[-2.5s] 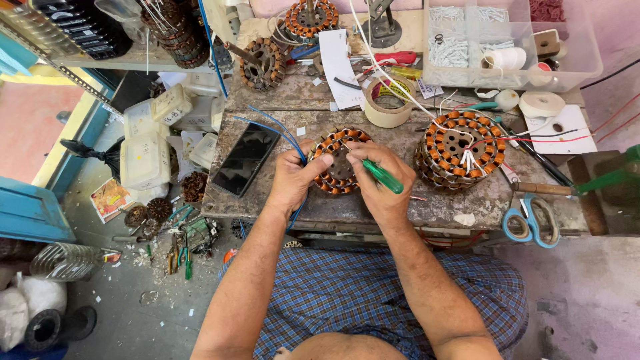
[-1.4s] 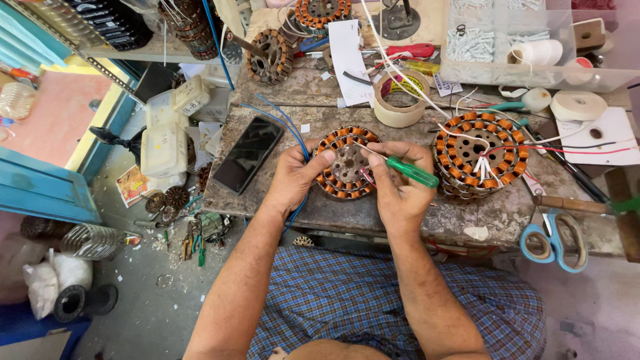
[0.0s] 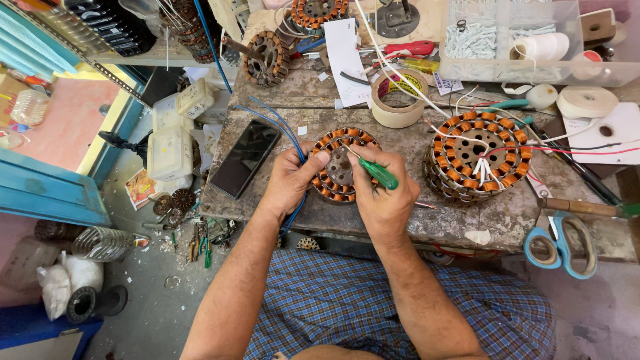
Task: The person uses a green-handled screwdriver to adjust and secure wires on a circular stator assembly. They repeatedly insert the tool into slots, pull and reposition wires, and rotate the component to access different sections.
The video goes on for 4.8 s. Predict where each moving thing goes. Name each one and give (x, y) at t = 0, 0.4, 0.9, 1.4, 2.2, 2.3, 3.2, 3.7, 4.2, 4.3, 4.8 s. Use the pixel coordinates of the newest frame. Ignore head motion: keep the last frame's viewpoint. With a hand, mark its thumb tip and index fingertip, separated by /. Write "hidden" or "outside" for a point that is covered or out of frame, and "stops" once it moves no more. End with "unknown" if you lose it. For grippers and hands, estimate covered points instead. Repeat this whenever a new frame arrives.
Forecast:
round copper-wound stator: (344, 165) (345, 165) (347, 166) (347, 166) (347, 166) (348, 166) (350, 170) (358, 231) (351, 236) (350, 237) (349, 231)
green-handled screwdriver: (369, 167) (367, 163) (363, 165) (362, 169) (372, 171) (367, 171) (375, 210) (455, 274) (418, 299) (415, 300) (424, 306)
pair of blue wires: (297, 146) (297, 147) (298, 147) (298, 147) (299, 147) (299, 146) (298, 151) (292, 224) (283, 253) (282, 253) (279, 243)
left hand: (323, 156)/(328, 158) (325, 156)/(330, 156) (327, 157)/(332, 154) (328, 156)/(333, 154) (329, 156)/(334, 154) (329, 157)/(334, 153) (338, 170)/(338, 153) (335, 251)/(343, 227) (324, 257)/(334, 242) (324, 260)/(333, 243) (330, 255)/(335, 228)
right hand: (350, 159)/(363, 152) (349, 156)/(361, 148) (347, 158)/(362, 151) (345, 160)/(362, 152) (352, 162)/(370, 157) (349, 160)/(364, 156) (357, 190)/(371, 191) (431, 261)/(451, 260) (394, 286)/(409, 284) (391, 289)/(405, 287) (398, 286)/(418, 288)

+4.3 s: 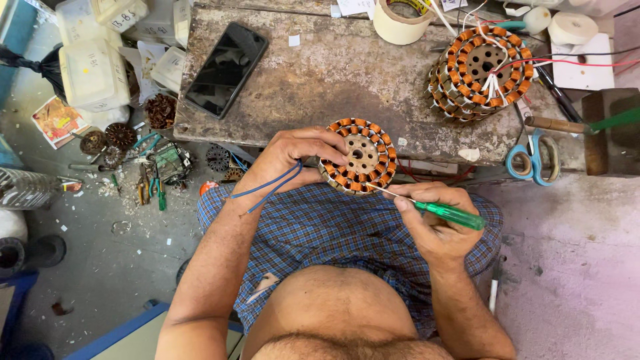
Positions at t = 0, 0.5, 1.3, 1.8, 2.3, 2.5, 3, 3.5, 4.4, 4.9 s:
round copper-wound stator: (358, 155) (361, 146) (364, 78) (361, 77) (364, 78) (364, 77) (364, 78) (373, 92) (358, 165) (356, 165)
green-handled screwdriver: (427, 206) (442, 207) (425, 87) (412, 77) (393, 79) (391, 72) (409, 79) (487, 111) (420, 163) (400, 170)
pair of blue wires: (286, 176) (285, 164) (305, 50) (307, 50) (309, 51) (308, 51) (307, 51) (306, 68) (296, 201) (297, 199)
left hand: (329, 181)/(343, 161) (338, 174)/(348, 143) (352, 64)/(346, 61) (352, 62)/(346, 62) (354, 63)/(348, 63) (353, 65)/(349, 63) (353, 66)/(349, 66) (362, 95)/(357, 72) (324, 186)/(345, 173) (316, 186)/(340, 176)
right hand: (402, 199)/(420, 195) (414, 194)/(438, 192) (405, 79)/(420, 69) (392, 64)/(409, 55) (376, 63)/(391, 52) (375, 62)/(390, 51) (387, 63)/(407, 53) (459, 98)/(496, 88) (405, 171)/(422, 142) (385, 179)/(398, 152)

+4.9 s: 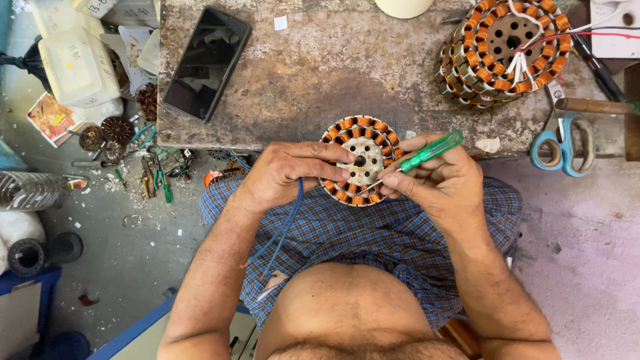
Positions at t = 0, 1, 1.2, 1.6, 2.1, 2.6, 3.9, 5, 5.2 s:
round copper-wound stator: (360, 161) (362, 158) (362, 159) (361, 160) (360, 161) (359, 160) (343, 164) (348, 162) (348, 162)
green-handled screwdriver: (410, 164) (408, 171) (411, 170) (408, 172) (410, 183) (408, 185) (355, 209) (389, 200) (385, 194)
pair of blue wires: (296, 203) (303, 206) (303, 206) (303, 207) (303, 206) (301, 205) (303, 193) (300, 185) (301, 185)
left hand: (317, 185)/(343, 175) (323, 170)/(343, 175) (321, 171)/(343, 175) (320, 169)/(342, 174) (317, 174)/(342, 174) (317, 173)/(341, 172) (306, 169)/(331, 166) (313, 171)/(336, 165) (314, 176)/(336, 165)
right hand: (394, 174)/(408, 143) (394, 178)/(410, 156) (399, 177)/(413, 156) (394, 179)/(411, 158) (397, 184)/(416, 170) (405, 185)/(416, 173) (352, 201)/(322, 166) (359, 206)/(348, 181) (356, 197)/(351, 184)

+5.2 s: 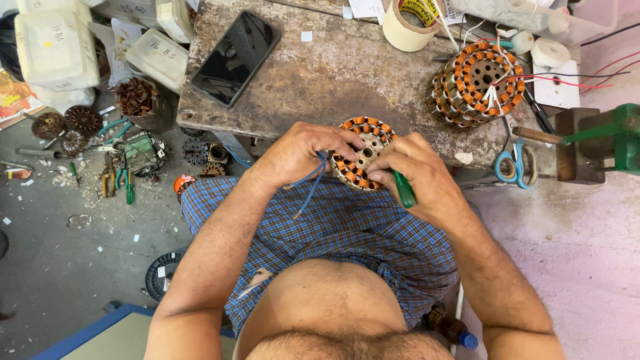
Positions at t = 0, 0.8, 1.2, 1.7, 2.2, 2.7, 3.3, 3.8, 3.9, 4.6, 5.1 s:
round copper-wound stator: (366, 153) (367, 152) (366, 153) (367, 153) (367, 153) (366, 153) (367, 154) (369, 149) (368, 149) (363, 125) (363, 122)
green-handled screwdriver: (398, 178) (409, 180) (397, 182) (409, 185) (401, 183) (398, 184) (411, 183) (446, 179) (432, 186) (421, 154) (412, 109)
pair of blue wires: (319, 172) (319, 171) (320, 172) (320, 170) (320, 170) (321, 170) (321, 170) (321, 165) (321, 164) (320, 133) (309, 120)
left hand: (329, 166)/(355, 155) (328, 161)/(355, 155) (328, 160)/(356, 154) (329, 163)/(356, 154) (330, 158)/(356, 155) (331, 159)/(356, 154) (332, 162)/(356, 154) (329, 158)/(358, 149) (329, 158)/(359, 146) (329, 158)/(354, 132) (351, 127)/(355, 121)
right hand: (372, 181)/(371, 169) (380, 182)/(373, 164) (371, 180)/(372, 173) (385, 171)/(389, 169) (377, 183)/(389, 160) (384, 173)/(396, 177) (391, 172)/(408, 175) (414, 175)/(434, 164) (395, 191)/(414, 173) (393, 153)/(404, 134) (398, 122)/(421, 86)

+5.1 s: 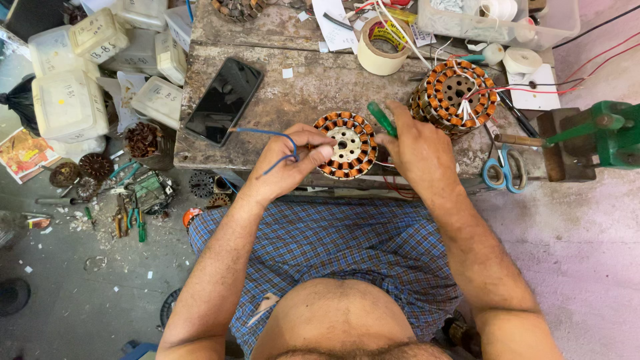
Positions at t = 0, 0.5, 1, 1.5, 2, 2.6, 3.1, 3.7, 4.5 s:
pair of blue wires: (292, 148) (294, 144) (319, 131) (326, 148) (325, 153) (334, 143) (344, 134) (333, 141) (336, 170)
left hand: (331, 150)/(336, 145) (338, 153)/(342, 146) (351, 166)/(353, 148) (365, 179)/(357, 159) (350, 167)/(346, 164) (346, 166)/(342, 163) (346, 160)/(341, 153) (351, 156)/(350, 147) (360, 178)/(357, 169)
right hand: (380, 141)/(397, 105) (379, 161)/(376, 138) (353, 163)/(365, 148) (386, 150)/(384, 126) (363, 158)/(359, 124) (364, 161)/(373, 144) (369, 174)/(371, 171) (381, 154)/(394, 143) (363, 159)/(372, 114)

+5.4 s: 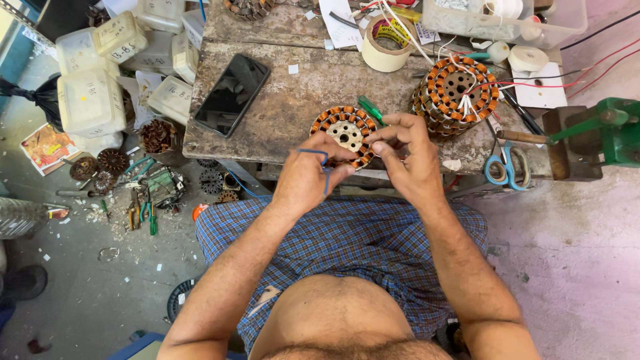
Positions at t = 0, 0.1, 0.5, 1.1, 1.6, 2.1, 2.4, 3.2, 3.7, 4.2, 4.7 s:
pair of blue wires: (324, 162) (332, 169) (328, 165) (324, 166) (329, 167) (321, 156) (335, 173) (343, 175) (339, 156) (347, 183) (334, 176)
left hand: (353, 174)/(353, 158) (360, 180)/(358, 159) (351, 167)/(348, 157) (355, 172)/(351, 158) (354, 168)/(351, 158) (350, 152)/(343, 147) (359, 171)/(357, 157) (358, 164)/(351, 157) (351, 147)/(349, 144) (364, 173)/(357, 159) (352, 161)/(348, 157)
right hand: (376, 144)/(389, 117) (370, 151)/(377, 115) (360, 157)/(368, 117) (370, 149)/(382, 120) (359, 153)/(361, 104) (376, 145)/(396, 119) (363, 151)/(363, 118) (362, 152)/(373, 104) (360, 159)/(377, 132) (362, 151)/(364, 104) (363, 150)/(374, 98)

